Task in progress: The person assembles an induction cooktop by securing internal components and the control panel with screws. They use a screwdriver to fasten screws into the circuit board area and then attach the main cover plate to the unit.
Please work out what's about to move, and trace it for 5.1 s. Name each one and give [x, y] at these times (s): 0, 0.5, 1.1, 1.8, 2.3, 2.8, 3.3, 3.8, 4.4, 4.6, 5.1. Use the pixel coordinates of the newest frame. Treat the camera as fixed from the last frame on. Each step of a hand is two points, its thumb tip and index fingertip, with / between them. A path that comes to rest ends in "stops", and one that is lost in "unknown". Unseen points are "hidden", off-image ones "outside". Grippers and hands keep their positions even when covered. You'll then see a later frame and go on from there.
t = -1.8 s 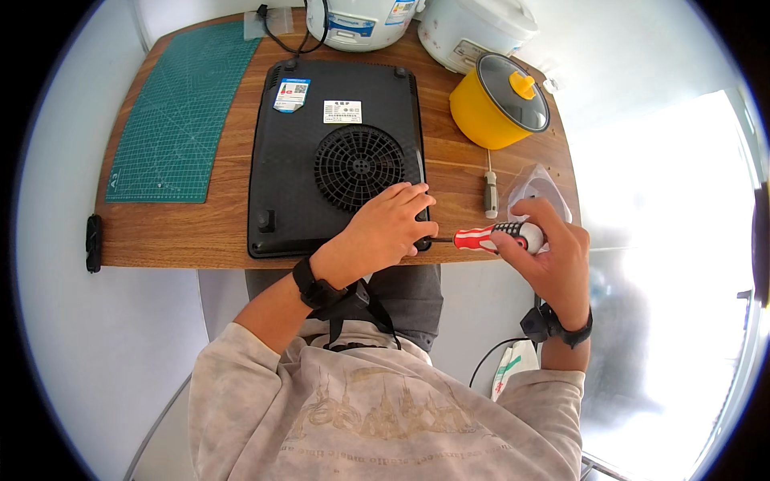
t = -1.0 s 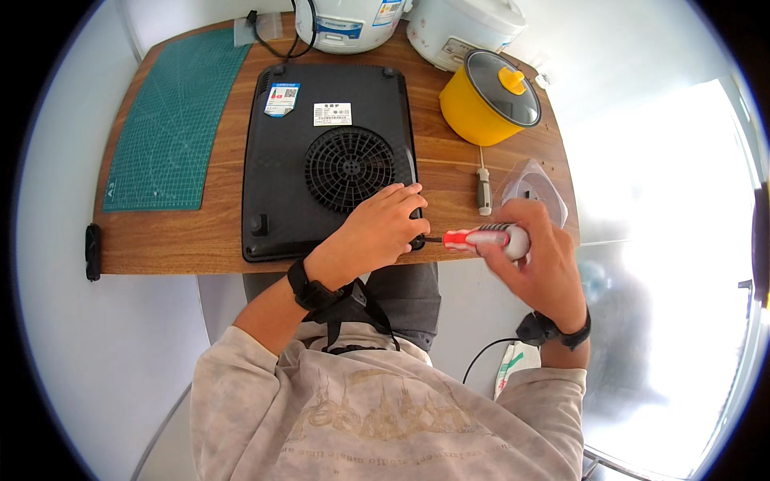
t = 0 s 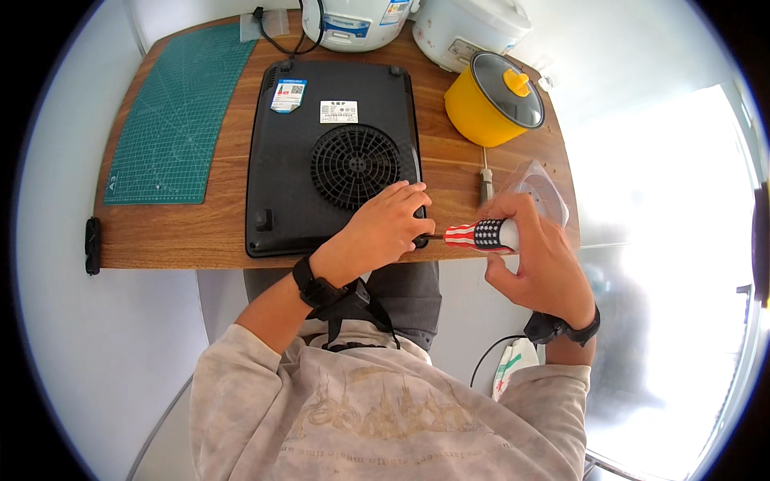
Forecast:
red and white flag-pattern screwdriver: [475, 236] [478, 225] [478, 228] [476, 232] [480, 227] [477, 237] [476, 237] [502, 239] [503, 232] [507, 229] [525, 245]
small silver screw: hidden hidden hidden hidden hidden hidden hidden [434, 241] [432, 234] [426, 227] [429, 243]
right hand: [471, 242]/[499, 200] [487, 236]/[501, 194] [488, 243]/[504, 202] [470, 253]/[493, 209] [475, 237]/[498, 203] [480, 243]/[496, 201] [484, 247]/[489, 218] [517, 240]/[532, 221] [521, 231]/[538, 216] [525, 228]/[542, 214] [551, 246]/[568, 231]

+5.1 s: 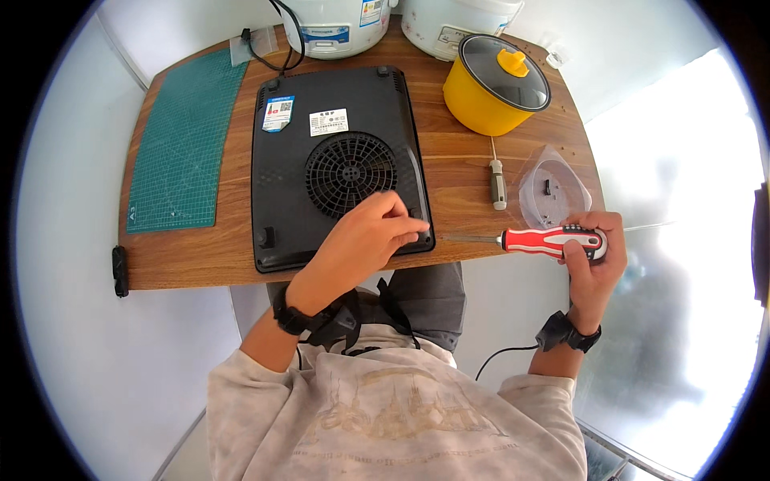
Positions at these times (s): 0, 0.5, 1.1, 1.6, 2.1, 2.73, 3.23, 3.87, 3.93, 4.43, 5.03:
red and white flag-pattern screwdriver: [535, 242] [556, 270] [477, 275] [587, 203] [572, 197] [586, 223] [578, 220] [545, 228] [534, 236] [439, 269] [529, 265]
small silver screw: [432, 246] [433, 268] [450, 270] hidden hidden hidden hidden hidden hidden hidden hidden
left hand: [413, 242]/[421, 230] [430, 275]/[434, 249] [440, 284]/[449, 261] [384, 231]/[383, 223] [372, 233]/[371, 228] [369, 233]/[369, 229] [370, 232]/[370, 228] [375, 229]/[378, 225] [385, 234]/[390, 226] [383, 253]/[389, 255] [385, 261]/[379, 251]
right hand: [564, 241]/[582, 222] [525, 272]/[534, 259] [461, 278]/[467, 266] [578, 209]/[582, 205] [569, 208]/[568, 198] [543, 226]/[545, 218] [537, 222]/[540, 219] [532, 222]/[534, 212] [513, 233]/[516, 223] [405, 273]/[413, 259] [597, 276]/[620, 238]

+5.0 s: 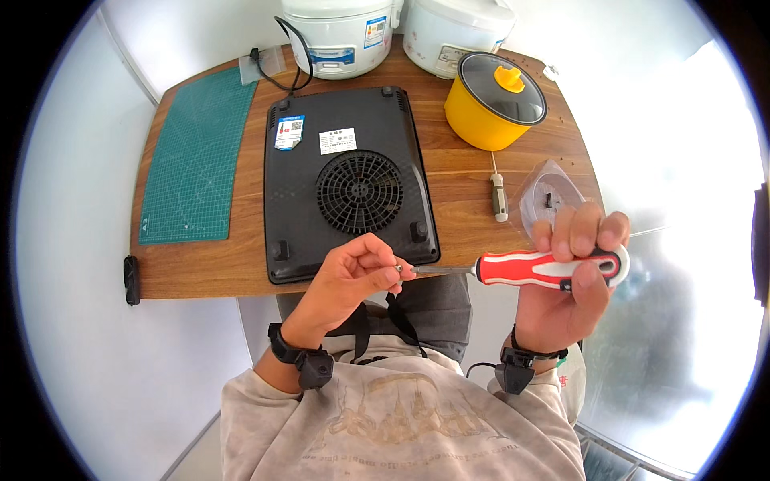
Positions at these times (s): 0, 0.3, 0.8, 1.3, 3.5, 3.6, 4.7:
red and white flag-pattern screwdriver: [523, 268] [514, 263] [504, 267] [532, 267] [459, 245] [459, 245] [472, 238]
small silver screw: [398, 268] [401, 274] [402, 272] [432, 260] hidden hidden hidden
left hand: [392, 272]/[387, 263] [395, 277]/[393, 270] [395, 280]/[391, 273] [396, 254]/[399, 229] [423, 257]/[432, 224] [423, 255]/[432, 224] [412, 241]/[425, 219]
right hand: [585, 274]/[608, 239] [573, 257]/[595, 223] [560, 288]/[567, 216] [543, 282]/[606, 236] [476, 253]/[465, 215] [475, 253]/[466, 215] [461, 255]/[488, 226]

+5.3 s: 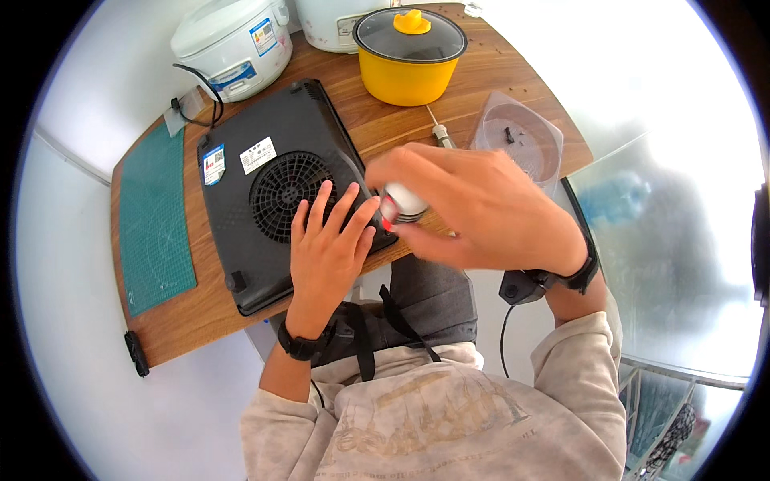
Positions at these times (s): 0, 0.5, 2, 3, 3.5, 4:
red and white flag-pattern screwdriver: [403, 203] [406, 197] [397, 217] [434, 196] [429, 194] [420, 210]
right hand: [408, 226]/[394, 179] [405, 222]/[388, 176] [390, 234]/[372, 193] [423, 212]/[431, 169] [414, 212]/[429, 171] [410, 229]/[413, 183]

